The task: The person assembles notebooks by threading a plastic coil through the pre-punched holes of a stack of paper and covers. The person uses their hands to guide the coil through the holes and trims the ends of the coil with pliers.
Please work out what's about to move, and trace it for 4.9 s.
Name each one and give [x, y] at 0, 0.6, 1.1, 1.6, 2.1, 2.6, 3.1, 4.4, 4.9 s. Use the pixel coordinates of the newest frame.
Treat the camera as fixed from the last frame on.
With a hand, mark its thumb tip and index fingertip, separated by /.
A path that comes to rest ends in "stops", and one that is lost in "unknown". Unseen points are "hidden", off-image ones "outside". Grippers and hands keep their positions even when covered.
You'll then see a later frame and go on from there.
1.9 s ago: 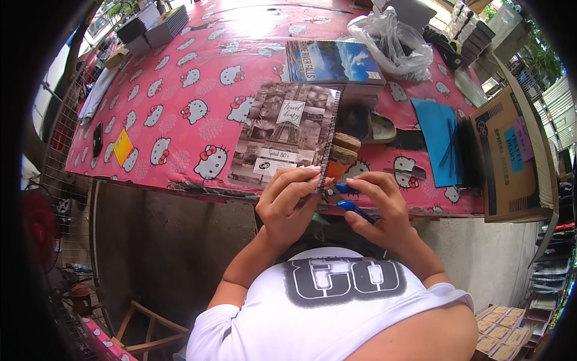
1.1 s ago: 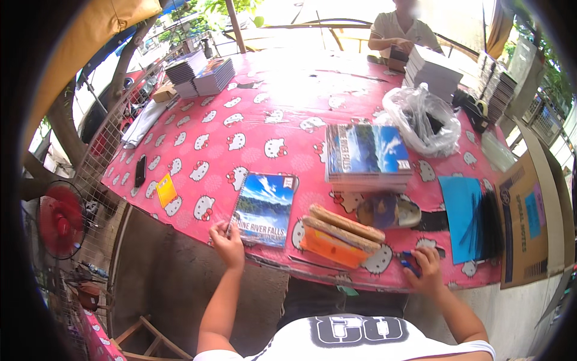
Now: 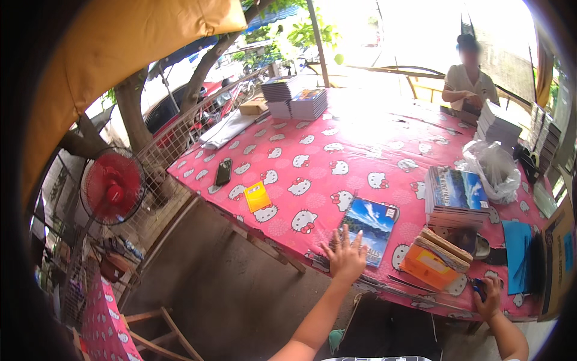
spiral notebook with blue waterfall cover: [458, 190] [458, 190] [458, 190] [464, 187] [482, 242] [464, 236] [438, 261] [453, 259] [446, 261]
orange and wood notebook holder: [435, 260] [435, 260] [435, 265] [432, 273] stops
left hand: [364, 246]/[358, 231] [393, 238]/[381, 215] [444, 266]/[451, 245] [449, 277]/[457, 245] [442, 243]/[440, 231] [420, 241]/[417, 227] [415, 254]/[392, 221] [468, 262]/[474, 241] [473, 256]/[473, 253]
right hand: [477, 296]/[484, 281] [471, 294]/[481, 278] [493, 242]/[502, 224] [485, 191]/[490, 187] [475, 262]/[478, 251] [456, 270]/[459, 262] [451, 278]/[456, 262] [522, 249]/[522, 241] [529, 229]/[529, 228]

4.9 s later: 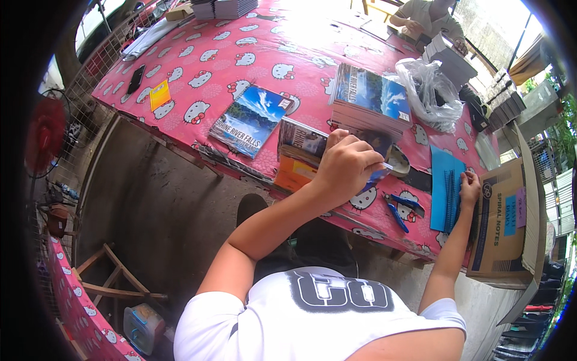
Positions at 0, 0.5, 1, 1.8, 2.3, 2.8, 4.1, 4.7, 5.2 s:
spiral notebook with blue waterfall cover: [325, 152] [327, 156] [330, 169] [329, 166] [332, 163] [334, 155] [322, 154] stops
black plastic spiral coil: hidden hidden [470, 185] [395, 194] [392, 197] [395, 179] [386, 176] [380, 175] [377, 173]
left hand: [380, 166]/[380, 161] [370, 182]/[375, 175] [347, 200]/[363, 195] [351, 200]/[359, 194] [363, 196]/[363, 188] [375, 176]/[375, 169] [371, 179]/[377, 173] [368, 175]/[368, 165] [367, 176]/[366, 163]
right hand: [465, 172]/[465, 171] [467, 192]/[474, 193] [474, 188]/[477, 190] [390, 200]/[380, 186] [401, 198]/[382, 187] [390, 180]/[392, 166] [382, 177]/[386, 170] [375, 176]/[382, 168] [372, 172]/[383, 170]

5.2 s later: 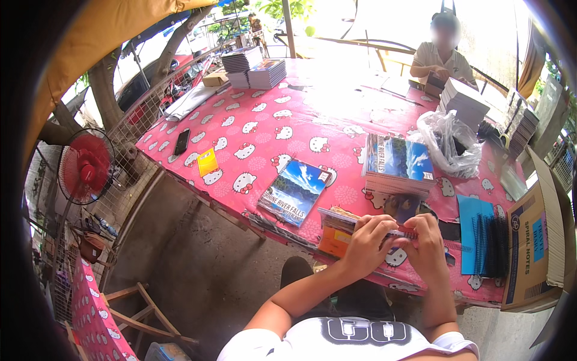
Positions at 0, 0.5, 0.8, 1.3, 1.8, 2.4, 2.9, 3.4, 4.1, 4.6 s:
spiral notebook with blue waterfall cover: [357, 226] [358, 225] [366, 231] [364, 229] [362, 227] [371, 230] [371, 224] [372, 226] [337, 220] [341, 218]
blue-handled pliers: [425, 261] [425, 261] [425, 261] [425, 261] [425, 261] [425, 261] [425, 261] [425, 261] [429, 254] [381, 273]
blue and white slipper: [406, 208] [406, 208] [406, 208] [409, 207] [407, 206] [401, 200] [366, 190] [362, 192] [404, 212] [404, 212]
black plastic spiral coil: [405, 234] [404, 235] [412, 236] [410, 237] [402, 229] [395, 226] [380, 217] [375, 217] [371, 229] [375, 228]
left hand: [396, 237]/[394, 227] [394, 238]/[394, 222] [385, 238]/[386, 219] [387, 233]/[379, 223] [383, 234]/[377, 222] [360, 218]/[349, 203] [348, 208]/[333, 191] [332, 214]/[329, 197] [366, 254]/[362, 243] [357, 255]/[363, 254]
right hand: [401, 234]/[410, 231] [400, 235]/[406, 232] [430, 204]/[432, 195] [417, 221]/[425, 210] [406, 219]/[406, 199] [388, 209]/[387, 194] [374, 203]/[368, 183] [379, 204]/[378, 189] [424, 263]/[432, 250] [384, 279]/[370, 275]

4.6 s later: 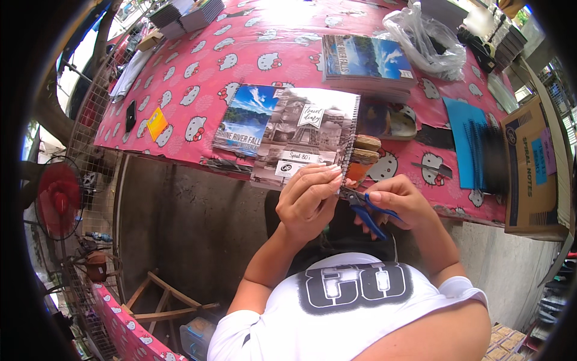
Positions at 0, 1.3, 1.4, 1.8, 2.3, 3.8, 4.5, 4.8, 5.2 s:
spiral notebook with blue waterfall cover: [307, 137] [242, 122] stops
spiral notebook with blue waterfall cover: [368, 58] [368, 58] [368, 58] [382, 62] [371, 135] [339, 140] [333, 140] stops
blue-handled pliers: [365, 208] [416, 156] stops
black plastic spiral coil: [351, 142] [271, 125] stops
left hand: [334, 180]/[340, 180] [297, 127]/[288, 93] [333, 156]/[331, 112] [348, 155]/[346, 117] [315, 133]/[309, 117] [288, 114]/[281, 96] [301, 112]/[269, 94] [385, 148]/[388, 110] [390, 140]/[383, 132]
right hand: [373, 208]/[355, 203] [408, 213]/[404, 212] [425, 112]/[422, 104] [423, 69]/[433, 67] [397, 155]/[400, 141] [388, 165]/[392, 141] [415, 140]/[431, 122] [473, 140]/[482, 140] [473, 138]/[479, 136]

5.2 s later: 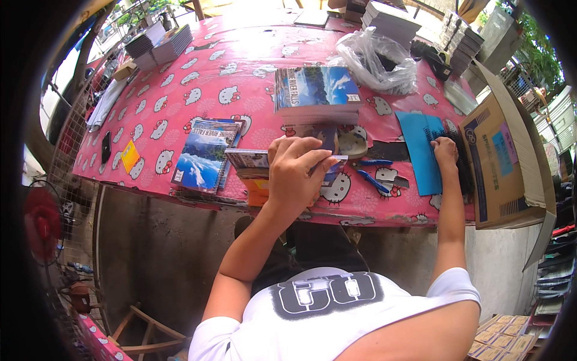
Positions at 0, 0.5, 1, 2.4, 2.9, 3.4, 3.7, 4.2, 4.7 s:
spiral notebook with blue waterfall cover: [281, 164] [282, 173] [284, 177] [279, 168] stops
black plastic spiral coil: [436, 153] [373, 169] [361, 176] [338, 164] [335, 165] [333, 166] [327, 166] stops
left hand: [333, 159]/[326, 153] [329, 181]/[327, 172] [326, 192]/[325, 184] [320, 171]/[323, 164] [320, 168]/[325, 164] [317, 169]/[322, 164] [312, 169]/[309, 158] [312, 170]/[299, 141] [313, 171]/[297, 139]
right hand: [431, 145]/[437, 142] [374, 168]/[370, 157] [356, 183]/[345, 172] [337, 166]/[340, 159] [334, 168]/[339, 158] [330, 167]/[335, 161] [326, 168]/[330, 159] [326, 169]/[330, 161] [321, 171]/[327, 164]

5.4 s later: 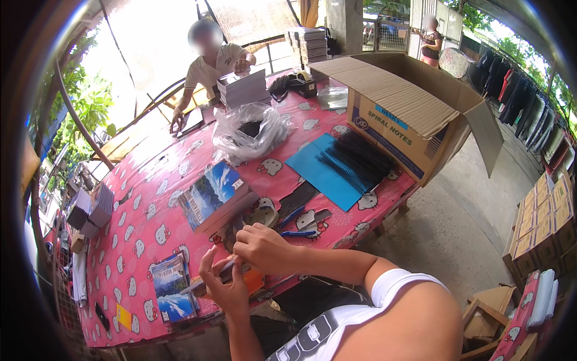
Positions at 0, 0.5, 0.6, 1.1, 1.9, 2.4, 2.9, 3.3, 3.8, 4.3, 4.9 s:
spiral notebook with blue waterfall cover: [222, 277] [222, 277] [222, 278] [221, 277] [224, 270] [220, 272] [223, 269] [226, 270] [227, 266] [228, 262] [237, 257]
blue and white slipper: [252, 220] [252, 220] [252, 220] [252, 220] [244, 222] [244, 221] [232, 220] [221, 233] [213, 223] [209, 218] [231, 238]
black plastic spiral coil: [241, 258] [241, 258] [241, 258] [241, 258] [251, 248] [244, 251] [241, 248] [243, 247] [232, 249] [226, 251] [233, 249]
left hand: [237, 262]/[210, 251] [239, 262]/[212, 251] [239, 262]/[212, 251] [236, 264]/[230, 263] [242, 262]/[229, 258] [239, 260]/[224, 258] [224, 266]/[209, 266] [219, 269]/[206, 268] [211, 270]/[194, 270] [198, 278]/[185, 270] [194, 278]/[186, 274]
right hand: [242, 259]/[240, 251] [242, 261]/[239, 252] [241, 261]/[239, 252] [243, 259]/[242, 253] [268, 222]/[262, 208] [255, 227]/[242, 217] [239, 238]/[224, 226] [237, 239]/[221, 229] [225, 246]/[208, 239] [217, 249]/[199, 245] [251, 243]/[246, 229]

